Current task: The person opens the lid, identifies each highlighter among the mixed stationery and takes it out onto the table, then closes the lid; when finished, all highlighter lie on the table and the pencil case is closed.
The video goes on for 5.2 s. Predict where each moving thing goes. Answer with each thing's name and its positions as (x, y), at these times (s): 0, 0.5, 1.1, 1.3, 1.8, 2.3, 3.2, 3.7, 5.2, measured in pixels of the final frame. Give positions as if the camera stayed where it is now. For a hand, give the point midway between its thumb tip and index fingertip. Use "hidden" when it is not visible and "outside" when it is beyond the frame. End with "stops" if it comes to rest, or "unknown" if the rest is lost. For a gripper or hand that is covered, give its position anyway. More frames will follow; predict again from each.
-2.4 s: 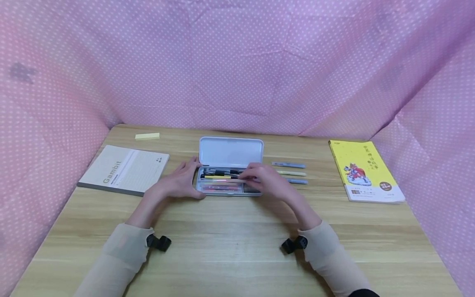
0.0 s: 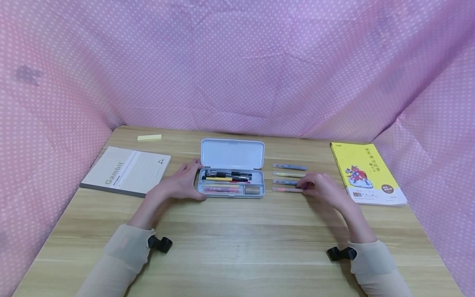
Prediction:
right hand: (299, 192) (296, 184) (233, 177) (224, 184) (226, 192) stops

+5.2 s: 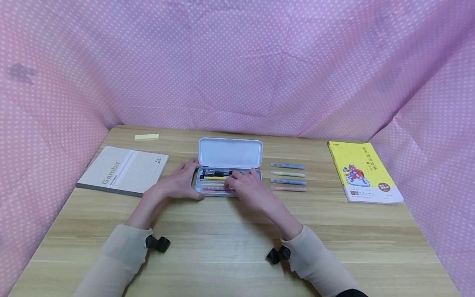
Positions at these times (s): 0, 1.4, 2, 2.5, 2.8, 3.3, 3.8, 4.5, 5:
purple highlighter: (219, 188) (219, 189) (220, 190) (253, 186) (278, 189) (287, 193) stops
right hand: (226, 192) (226, 192) (225, 191) (262, 188) (288, 192) (296, 196) stops

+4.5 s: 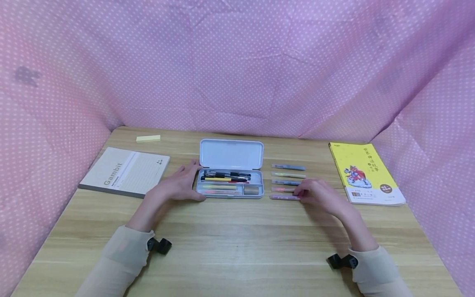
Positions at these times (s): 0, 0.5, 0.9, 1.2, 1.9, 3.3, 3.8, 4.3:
pink highlighter: (219, 191) (219, 191) (219, 191) (219, 191) (219, 191) (220, 193) (230, 192) (272, 194)
right hand: (298, 200) (297, 199) (279, 190) (248, 187) (226, 197) (228, 196) (241, 193) (283, 199)

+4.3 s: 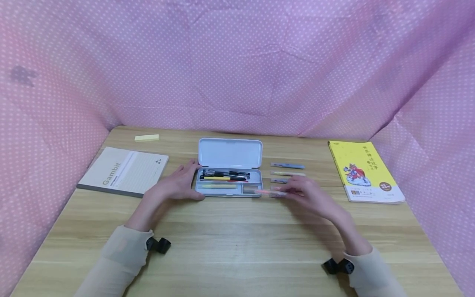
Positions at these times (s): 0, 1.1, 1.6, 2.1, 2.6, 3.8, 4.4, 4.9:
pink highlighter: (270, 192) (287, 203) (287, 204) (288, 204) (288, 205) (293, 205) stops
right hand: (281, 196) (298, 205) (298, 206) (298, 207) (298, 207) (228, 190) (224, 192) (226, 193)

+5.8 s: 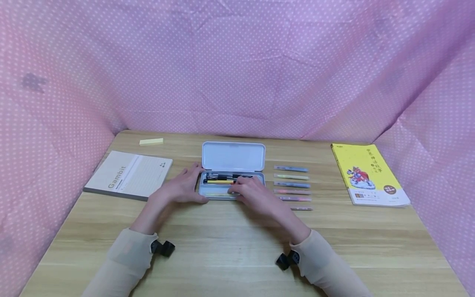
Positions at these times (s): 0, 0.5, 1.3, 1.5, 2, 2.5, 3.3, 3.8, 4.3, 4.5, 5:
yellow highlighter: (221, 195) (222, 194) (283, 208) (290, 212) (292, 215) stops
right hand: (229, 197) (231, 195) (297, 210) (304, 215) (306, 218) (306, 218) (299, 202) (276, 151) (265, 142) (262, 143) (260, 148)

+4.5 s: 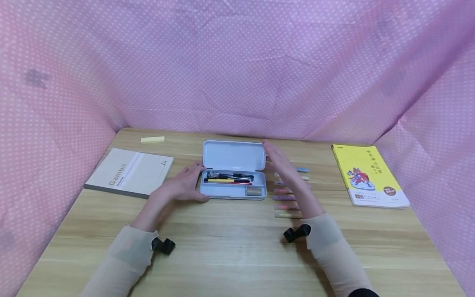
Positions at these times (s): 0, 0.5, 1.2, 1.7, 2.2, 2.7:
pale blue pencil case: (234, 171) (233, 173) (233, 178) (234, 183) (234, 183) hidden
left hand: (204, 183) (204, 183) (205, 159) (225, 179) (226, 189) unknown
right hand: (264, 142) (261, 148) (254, 163) (241, 182) (237, 189) unknown

